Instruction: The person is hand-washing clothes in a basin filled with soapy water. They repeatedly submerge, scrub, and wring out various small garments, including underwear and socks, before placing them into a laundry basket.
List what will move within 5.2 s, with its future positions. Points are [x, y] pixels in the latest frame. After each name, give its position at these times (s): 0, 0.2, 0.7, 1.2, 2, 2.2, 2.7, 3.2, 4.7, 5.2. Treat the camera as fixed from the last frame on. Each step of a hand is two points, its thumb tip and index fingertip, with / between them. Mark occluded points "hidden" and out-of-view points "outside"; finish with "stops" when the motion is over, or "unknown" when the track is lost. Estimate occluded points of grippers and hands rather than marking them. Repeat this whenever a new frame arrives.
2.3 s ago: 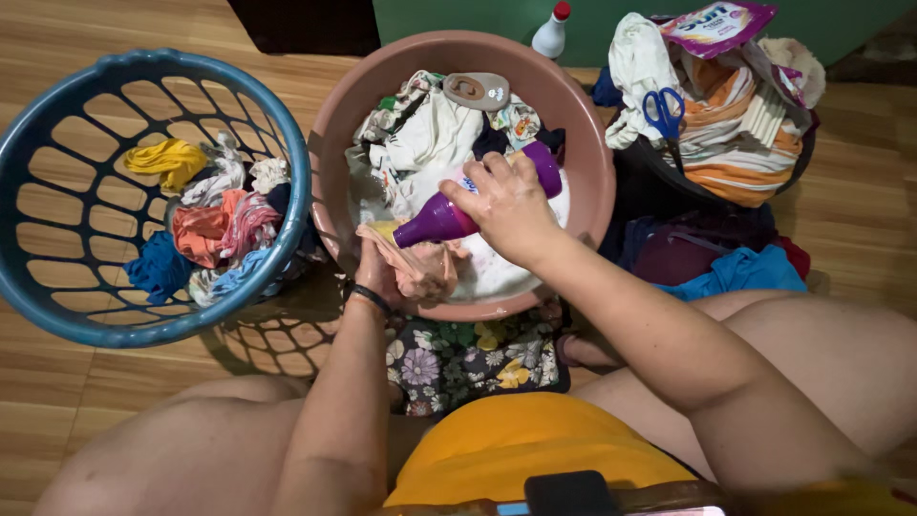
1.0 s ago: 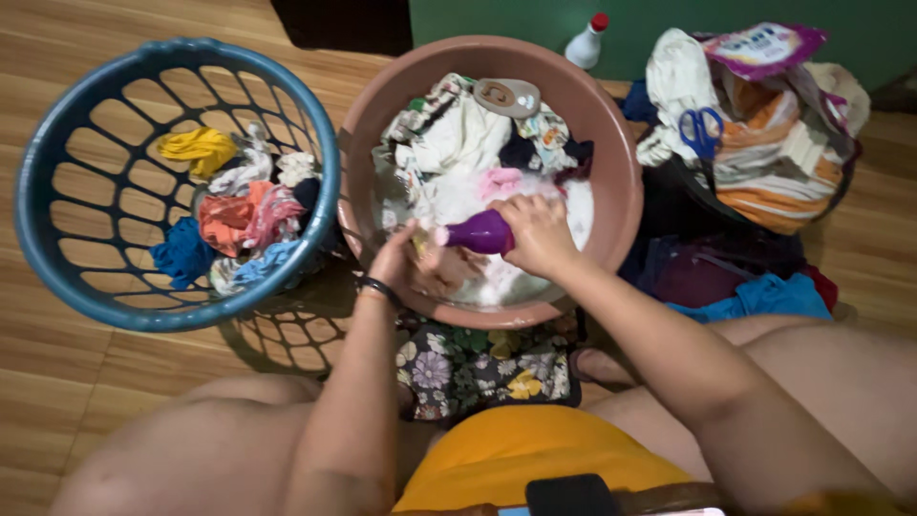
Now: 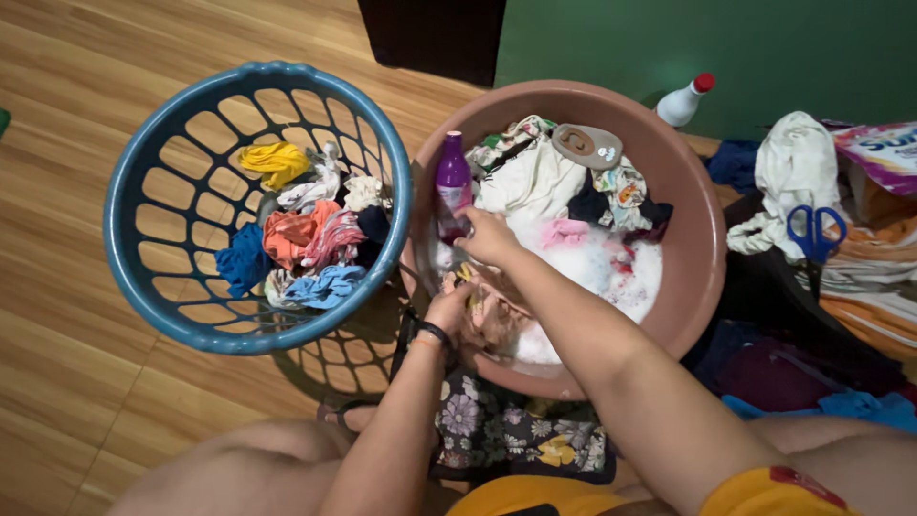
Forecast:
peach underwear: [487, 311] [487, 307] [528, 294] [561, 325] [564, 320] [593, 321] [570, 330] [577, 313] [598, 329] [552, 337]
left hand: [474, 279]/[480, 286] [479, 281]/[478, 278] [480, 234]/[515, 244] [551, 287]/[566, 296] [572, 295]/[583, 301] [582, 285]/[590, 289] [562, 295]/[576, 301] [572, 272]/[596, 288] [584, 271]/[584, 284] [554, 281]/[574, 291]
right hand: [457, 246]/[458, 217] [454, 241]/[452, 233] [563, 279]/[548, 263] [567, 282]/[568, 280] [590, 262]/[589, 272] [640, 265]/[634, 265] [585, 270]/[584, 270] [605, 264]/[596, 263] [605, 314]/[600, 298] [583, 291]/[582, 295]

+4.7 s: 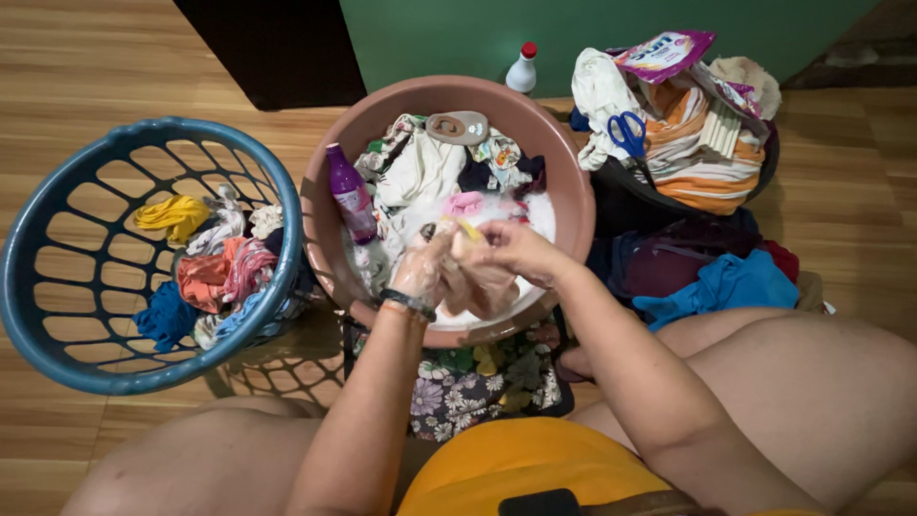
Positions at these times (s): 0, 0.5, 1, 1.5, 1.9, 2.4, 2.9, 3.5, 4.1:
peach underwear: [477, 272] [457, 298] [468, 286] [454, 297] [458, 293] [468, 290] [462, 289] [461, 292] [478, 286]
left hand: [448, 226]/[456, 238] [450, 250]/[471, 254] [456, 257]/[471, 264] [449, 251]/[467, 262] [446, 259]/[464, 264] [456, 264]/[470, 272] [451, 258]/[471, 263] [456, 247]/[481, 253] [473, 258]/[492, 264]
right hand: [476, 257]/[472, 246] [462, 246]/[464, 250] [454, 238]/[459, 247] [435, 265]/[447, 273] [438, 261]/[442, 267] [454, 246]/[462, 254] [444, 269]/[458, 282] [451, 260]/[452, 262] [478, 227]/[488, 242]

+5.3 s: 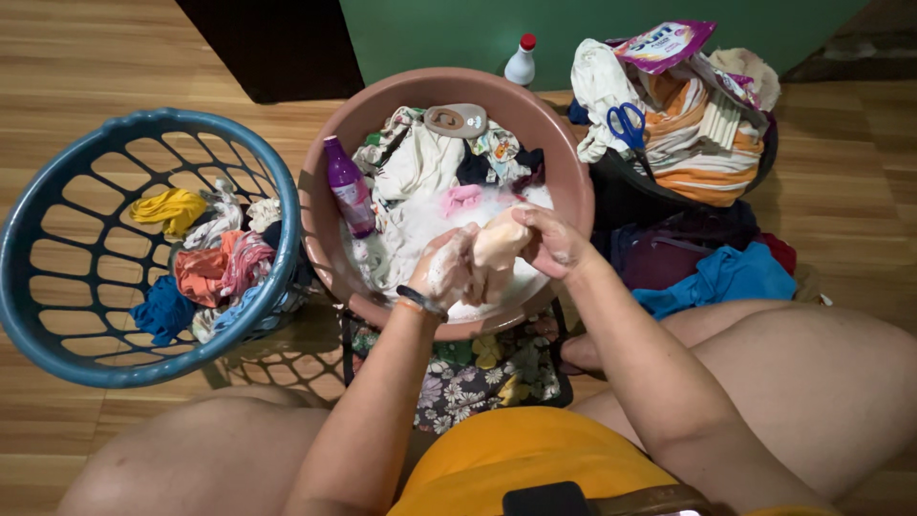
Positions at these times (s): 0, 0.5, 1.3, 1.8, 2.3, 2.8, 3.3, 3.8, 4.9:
peach underwear: [494, 251] [483, 277] [474, 280] [464, 287] [477, 272] [492, 250] [475, 291] [472, 288] [472, 298]
left hand: [468, 228]/[481, 231] [474, 253]/[494, 261] [464, 251]/[484, 258] [450, 249]/[471, 253] [463, 245]/[486, 255] [463, 227]/[482, 214] [477, 248]/[494, 252] [467, 255]/[485, 265] [466, 260]/[487, 266]
right hand: [519, 210]/[497, 211] [463, 231]/[472, 244] [460, 231]/[467, 244] [445, 266]/[452, 271] [480, 237]/[476, 234] [502, 231]/[496, 227] [454, 265]/[462, 273] [453, 253]/[461, 264] [460, 284]/[463, 280]

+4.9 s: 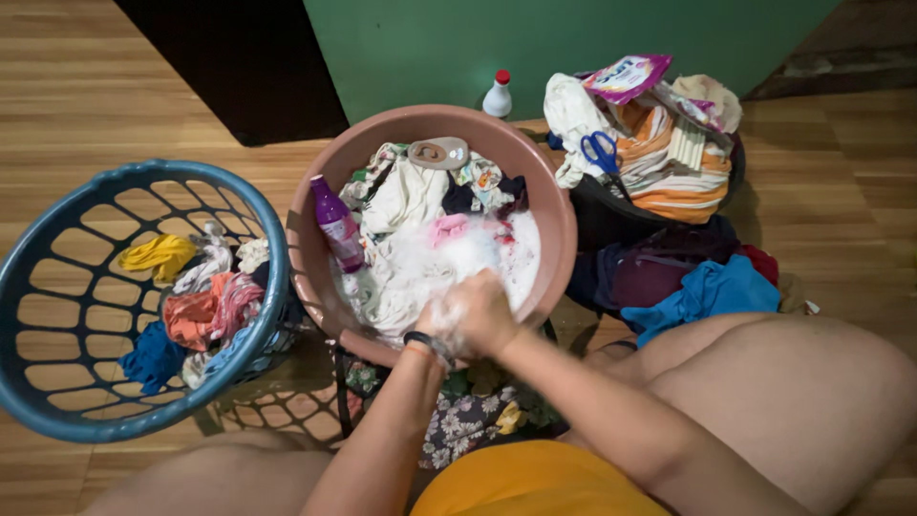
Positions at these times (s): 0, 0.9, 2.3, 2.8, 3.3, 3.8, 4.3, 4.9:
peach underwear: [456, 325] [477, 295] [466, 302] [468, 287] [467, 301] [474, 293] [478, 298] [452, 317]
left hand: [449, 287]/[470, 291] [448, 273]/[454, 287] [461, 293]/[465, 292] [439, 261]/[449, 258] [459, 279]/[479, 279] [446, 252]/[457, 278] [445, 253]/[448, 277] [451, 279]/[464, 283]
right hand: [441, 313]/[443, 308] [479, 260]/[476, 273] [479, 265]/[476, 268] [491, 241]/[478, 240] [450, 256]/[458, 263] [490, 239]/[476, 247] [488, 252]/[484, 258] [434, 289]/[437, 289]

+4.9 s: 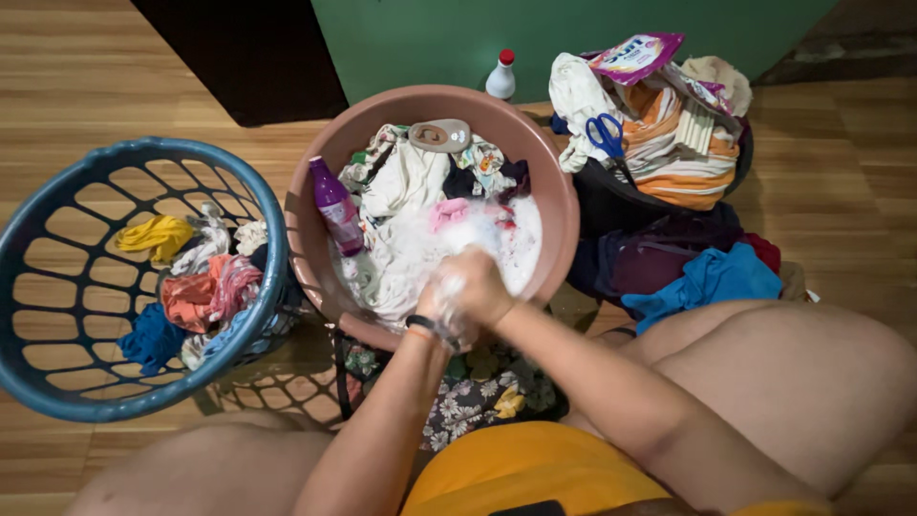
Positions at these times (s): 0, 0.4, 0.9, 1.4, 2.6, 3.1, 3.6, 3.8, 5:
peach underwear: [457, 305] [466, 297] [474, 289] [464, 301] [455, 259] [458, 264] [443, 302] [455, 291] [444, 262]
left hand: [455, 267]/[468, 271] [461, 267]/[476, 270] [442, 242]/[461, 265] [449, 262]/[471, 274] [391, 235]/[446, 222] [361, 235]/[452, 236] [434, 265]/[456, 261] [439, 269]/[461, 265] [408, 227]/[434, 226]
right hand: [439, 277]/[442, 277] [453, 257]/[460, 258] [491, 272]/[483, 270] [450, 254]/[456, 263] [514, 215]/[494, 215] [501, 259]/[489, 259] [424, 296]/[424, 277] [446, 260]/[452, 247] [486, 266]/[486, 264]

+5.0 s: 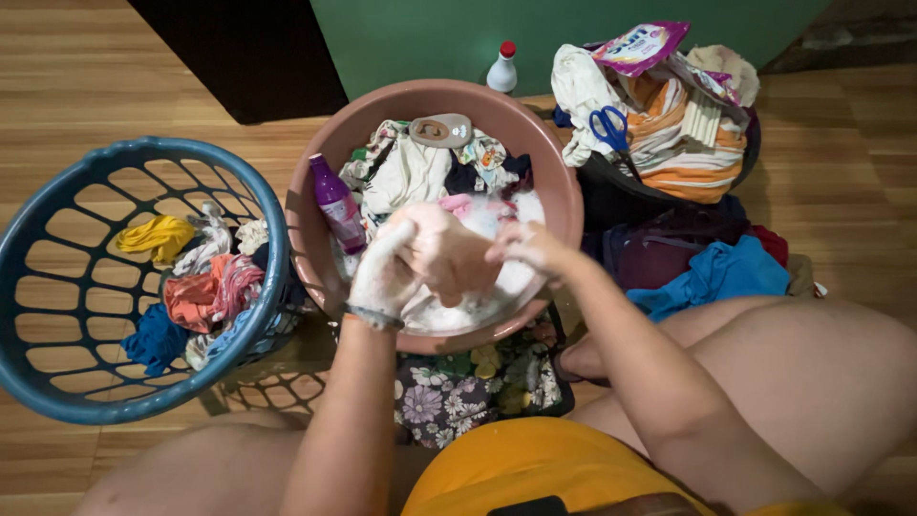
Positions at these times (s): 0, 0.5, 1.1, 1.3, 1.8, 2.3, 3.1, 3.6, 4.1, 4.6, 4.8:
peach underwear: [449, 255] [469, 280] [470, 274] [492, 255] [442, 305] [451, 291] [464, 291] [457, 270] [447, 296] [446, 296] [479, 275]
left hand: [412, 219]/[438, 218] [453, 257]/[472, 257] [455, 226]/[478, 240] [485, 267]/[482, 279] [426, 253]/[446, 251] [443, 258]/[455, 262] [481, 269]/[480, 271] [445, 245]/[457, 243] [443, 259]/[457, 257] [437, 260]/[452, 260] [452, 243]/[472, 248]
right hand: [491, 259]/[492, 257] [455, 250]/[462, 234] [464, 240]/[457, 243] [504, 198]/[490, 200] [424, 288]/[423, 270] [456, 254]/[454, 258] [439, 247]/[443, 231] [452, 242]/[445, 230] [438, 275]/[433, 271] [437, 279]/[439, 284] [496, 235]/[491, 228]

